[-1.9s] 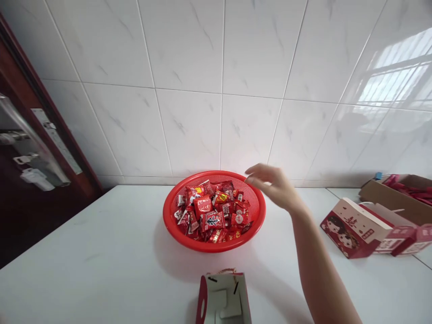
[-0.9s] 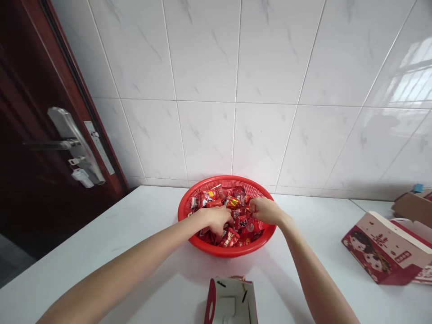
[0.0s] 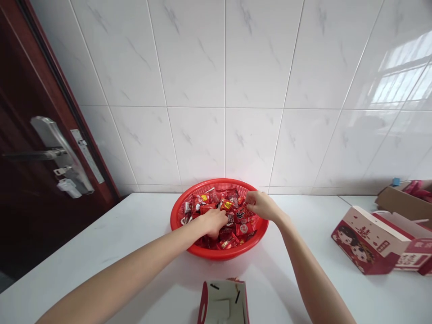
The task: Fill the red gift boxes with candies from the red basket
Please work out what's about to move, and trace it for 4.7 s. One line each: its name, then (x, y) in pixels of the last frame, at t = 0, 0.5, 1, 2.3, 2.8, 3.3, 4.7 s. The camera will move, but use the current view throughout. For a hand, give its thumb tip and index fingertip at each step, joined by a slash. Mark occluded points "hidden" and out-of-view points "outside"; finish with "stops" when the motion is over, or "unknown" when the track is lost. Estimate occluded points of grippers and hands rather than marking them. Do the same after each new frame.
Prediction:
left hand: (213, 239)/(220, 232) (218, 219)/(222, 211) (220, 225)/(227, 213) unknown
right hand: (251, 206)/(246, 207) (250, 209)/(243, 210) (245, 214)/(238, 216) (240, 218)/(235, 217) (240, 218)/(235, 217) unknown

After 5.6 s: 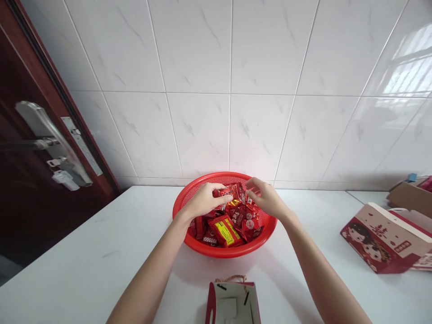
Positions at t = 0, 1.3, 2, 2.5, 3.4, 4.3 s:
bunch of red candy packets: hidden (232, 194) (229, 191) (227, 187) (251, 180) (249, 190)
left hand: (235, 197)/(230, 199) (231, 200)/(233, 200) (229, 195)/(230, 187) unknown
right hand: (246, 192)/(244, 191) (251, 215)/(245, 214) (247, 195)/(245, 192) (238, 189)/(239, 186) (246, 176)/(247, 178) (246, 176)/(238, 184)

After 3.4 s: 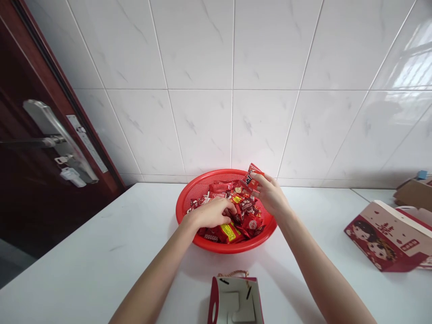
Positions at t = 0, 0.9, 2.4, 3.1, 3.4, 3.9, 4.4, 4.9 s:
bunch of red candy packets: (254, 177) (251, 187) (248, 186) (245, 189) (243, 192) stops
pink candy packet: hidden hidden hidden hidden hidden hidden (213, 202) (214, 189)
left hand: (230, 221)/(238, 221) (222, 182)/(220, 185) (233, 188)/(232, 187) (232, 188)/(225, 198) (228, 183)/(225, 190) (228, 191)/(226, 186) (211, 203)/(204, 208) (213, 185)/(211, 191)
right hand: (248, 172)/(250, 175) (249, 173)/(240, 181) (247, 173)/(237, 183) (244, 175)/(237, 179) (242, 178)/(234, 180) (242, 178)/(237, 183) (240, 181)/(237, 187) (243, 180)/(236, 186)

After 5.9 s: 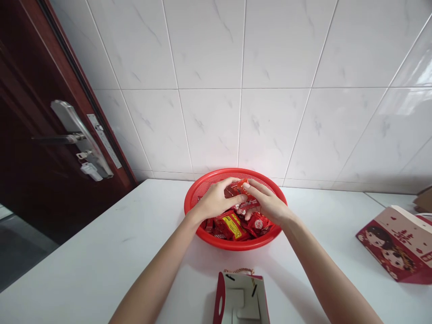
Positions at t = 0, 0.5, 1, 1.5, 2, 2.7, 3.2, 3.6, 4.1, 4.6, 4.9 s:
bunch of red candy packets: (242, 193) (244, 196) (245, 195) (252, 188) (256, 188) (255, 191) stops
red snack packet with yellow label: (232, 225) (232, 225) (232, 225) (232, 225) (236, 222) (220, 187) stops
left hand: (250, 196)/(246, 183) (203, 214)/(211, 210) (212, 196)/(223, 187) (214, 209)/(230, 198) (224, 223)/(236, 222) (230, 207)/(237, 202) (225, 233)/(227, 221) (227, 234)/(224, 224) (232, 217)/(235, 214) (229, 222)/(232, 224) (232, 234)/(231, 230)
right hand: (241, 183)/(235, 183) (241, 183)/(234, 184) (243, 183)/(238, 184) (251, 179)/(246, 180) (253, 178)/(248, 179) (251, 178)/(248, 182) stops

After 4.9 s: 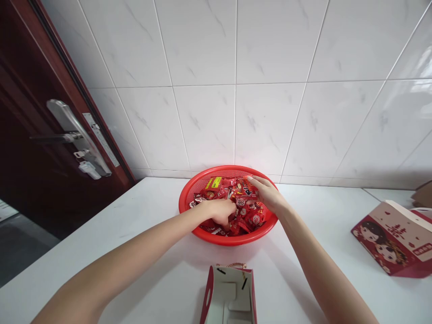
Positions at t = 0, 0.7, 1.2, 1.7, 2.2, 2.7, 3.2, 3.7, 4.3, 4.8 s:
left hand: (227, 230)/(225, 227) (215, 210)/(223, 214) (224, 211)/(232, 211) (231, 219)/(234, 210) (227, 211)/(233, 208) (240, 188)/(238, 184) (243, 187)/(241, 183) (209, 219)/(223, 212) (215, 216)/(221, 212) (224, 201)/(232, 190)

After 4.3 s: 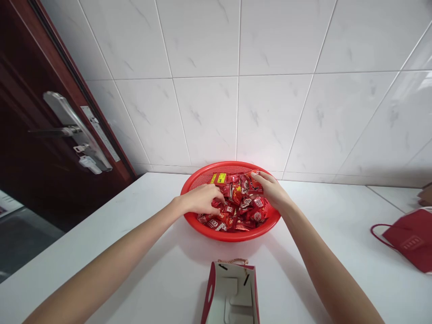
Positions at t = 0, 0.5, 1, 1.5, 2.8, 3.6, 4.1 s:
open red gift box with rope handles: (232, 293) (232, 293) (232, 293) (232, 293) outside outside outside
bunch of red candy packets: (253, 184) (253, 183) (253, 184) (251, 196) (224, 321) outside outside
long red candy stick: hidden (219, 199) (218, 203) (209, 230) hidden hidden hidden
left hand: (217, 212)/(222, 208) (226, 197)/(233, 186) (226, 197)/(232, 182) (216, 225)/(230, 215) outside/(207, 295) outside/(219, 297) outside/(228, 275)
right hand: (248, 173)/(247, 177) (248, 173)/(246, 176) (247, 173)/(244, 177) (252, 188)/(252, 198) outside/(228, 319) outside unknown

